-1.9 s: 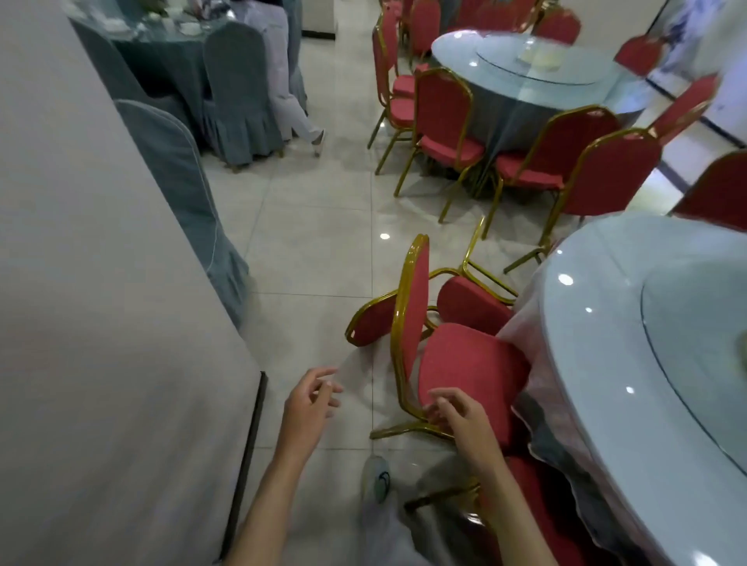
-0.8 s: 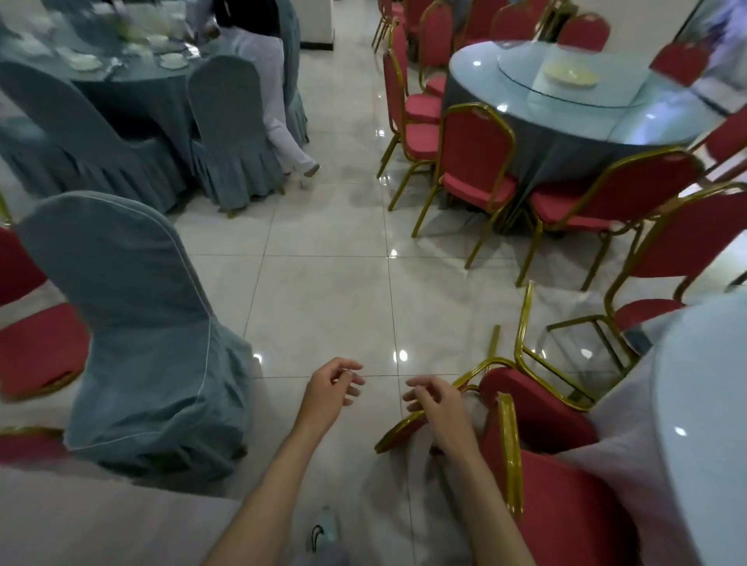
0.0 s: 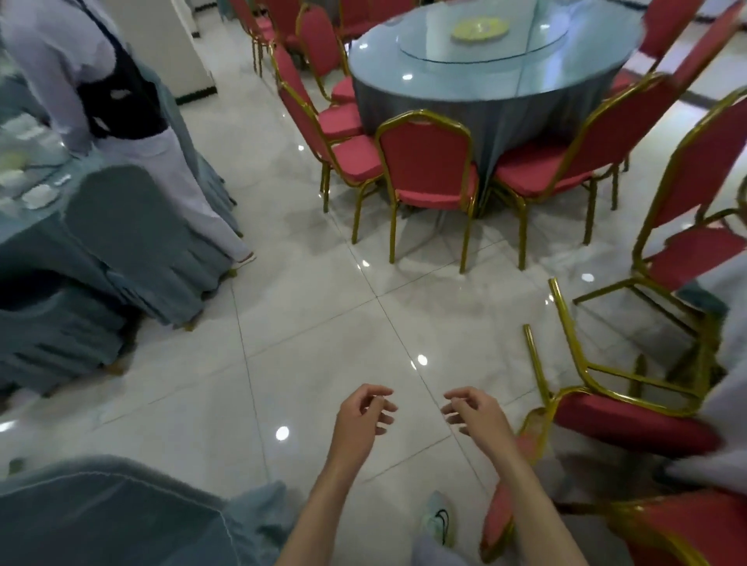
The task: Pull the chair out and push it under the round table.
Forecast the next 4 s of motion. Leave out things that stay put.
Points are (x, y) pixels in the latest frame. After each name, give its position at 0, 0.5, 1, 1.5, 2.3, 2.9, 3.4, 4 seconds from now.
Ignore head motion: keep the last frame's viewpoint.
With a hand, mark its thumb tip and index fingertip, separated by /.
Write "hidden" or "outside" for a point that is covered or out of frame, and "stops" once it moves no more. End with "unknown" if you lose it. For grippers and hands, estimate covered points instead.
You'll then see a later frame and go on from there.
red chair with gold frame: (607, 420) (607, 420) (607, 420) (607, 420) (610, 417) (611, 414) (610, 400) (611, 380)
left hand: (376, 401)/(390, 397) (439, 311)/(452, 313) (483, 343)/(490, 353) (506, 446)/(506, 459) (505, 515)/(525, 532) (511, 533)/(516, 546) (517, 508)/(518, 519) (549, 454)/(550, 454)
right hand: (455, 403)/(445, 400) (511, 330)/(501, 323) (543, 415)/(539, 402) (492, 548)/(495, 535) outside/(490, 562) outside outside/(494, 563) (511, 520)/(560, 548)

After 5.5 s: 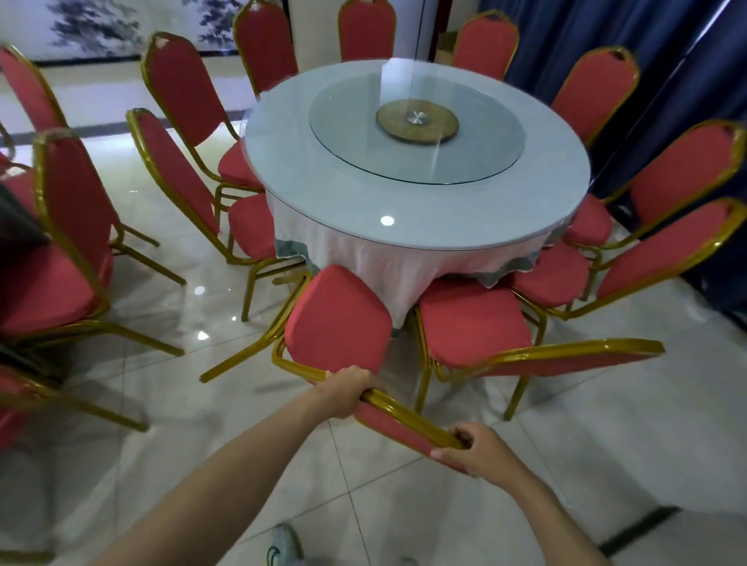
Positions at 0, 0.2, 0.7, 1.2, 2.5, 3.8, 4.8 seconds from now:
red chair with gold frame: (336, 333) (354, 342) (366, 342) (334, 325) (287, 313) (286, 311) (332, 296)
left hand: (357, 402)/(382, 400) (372, 409)/(401, 412) (365, 402)/(383, 408) (316, 390)/(336, 380) (176, 314)/(195, 313) (164, 306)/(194, 302) (238, 268)/(256, 266)
right hand: (431, 454)/(449, 454) (453, 465)/(474, 463) (443, 468)/(468, 466) (355, 419)/(373, 414) (210, 343)/(217, 328) (227, 336)/(242, 331) (284, 294)/(296, 288)

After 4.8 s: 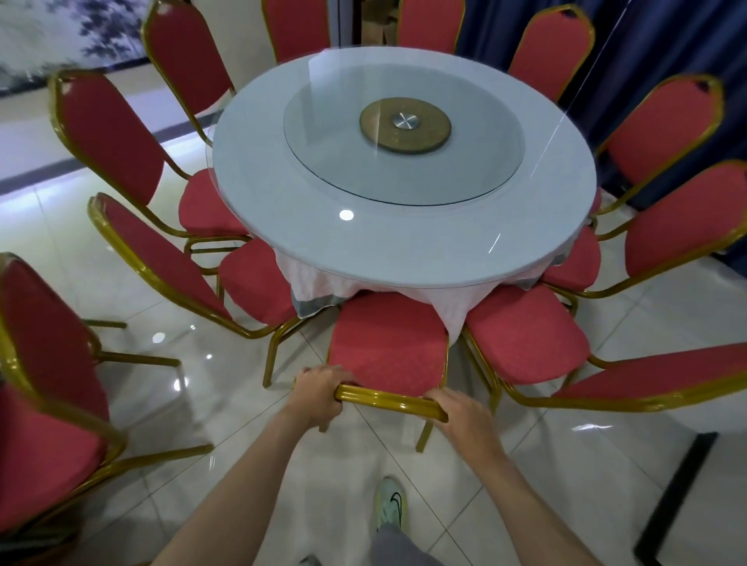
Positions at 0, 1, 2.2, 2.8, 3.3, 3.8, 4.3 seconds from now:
left hand: (340, 397)/(359, 385) (335, 410)/(355, 398) (380, 400)/(387, 386) (501, 435)/(528, 438) (707, 463)/(746, 469) outside outside
right hand: (418, 418)/(425, 404) (426, 418)/(415, 403) (462, 410)/(456, 393) (618, 541)/(611, 529) outside outside outside

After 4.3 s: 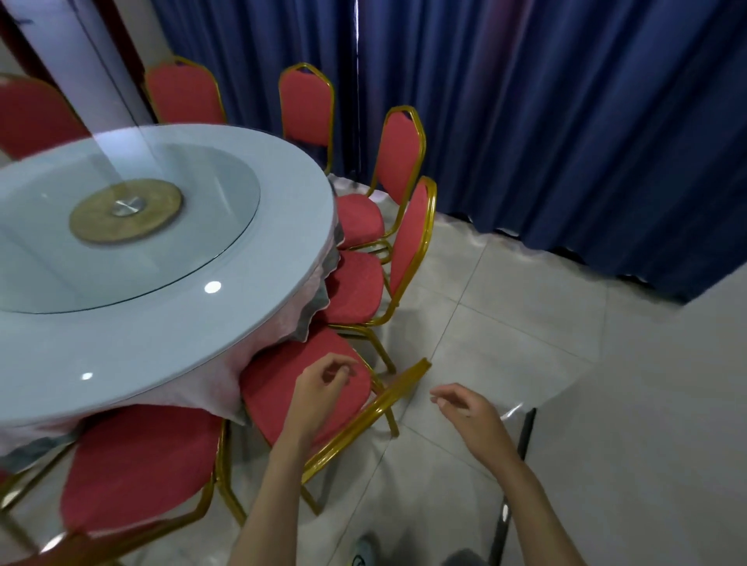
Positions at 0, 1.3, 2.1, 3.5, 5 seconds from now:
left hand: (345, 371)/(358, 366) (333, 420)/(346, 409) (367, 413)/(350, 418) (378, 321)/(383, 321) (408, 162)/(410, 163)
right hand: (439, 402)/(429, 396) (416, 395)/(387, 375) (405, 394)/(393, 380) (443, 314)/(436, 312) (446, 159)/(441, 157)

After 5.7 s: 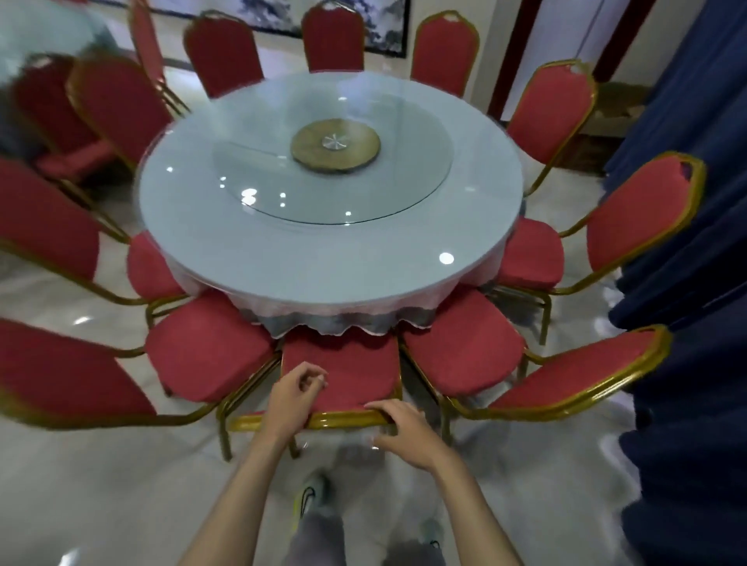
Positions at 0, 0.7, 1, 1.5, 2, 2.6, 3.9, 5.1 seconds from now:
left hand: (323, 379)/(326, 383) (288, 441)/(312, 421) (295, 454)/(330, 433) (305, 472)/(335, 450) (301, 483)/(323, 462) (182, 480)/(198, 472) outside outside
right hand: (369, 434)/(365, 405) (402, 430)/(384, 429) (418, 439)/(406, 441) (424, 467)/(415, 466) (402, 482)/(391, 451) (286, 476)/(276, 468) (62, 330)/(55, 330) outside

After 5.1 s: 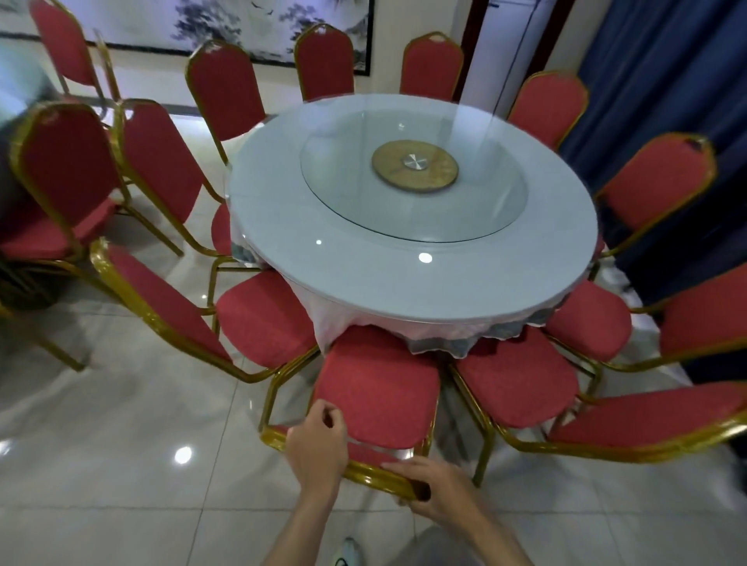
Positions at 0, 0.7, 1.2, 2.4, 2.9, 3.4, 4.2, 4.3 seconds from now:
left hand: (332, 412)/(337, 424) (345, 416)/(354, 425) (416, 439)/(423, 445) outside outside outside outside outside
right hand: (402, 501)/(379, 468) (410, 500)/(392, 460) (461, 487)/(454, 473) outside outside outside outside outside

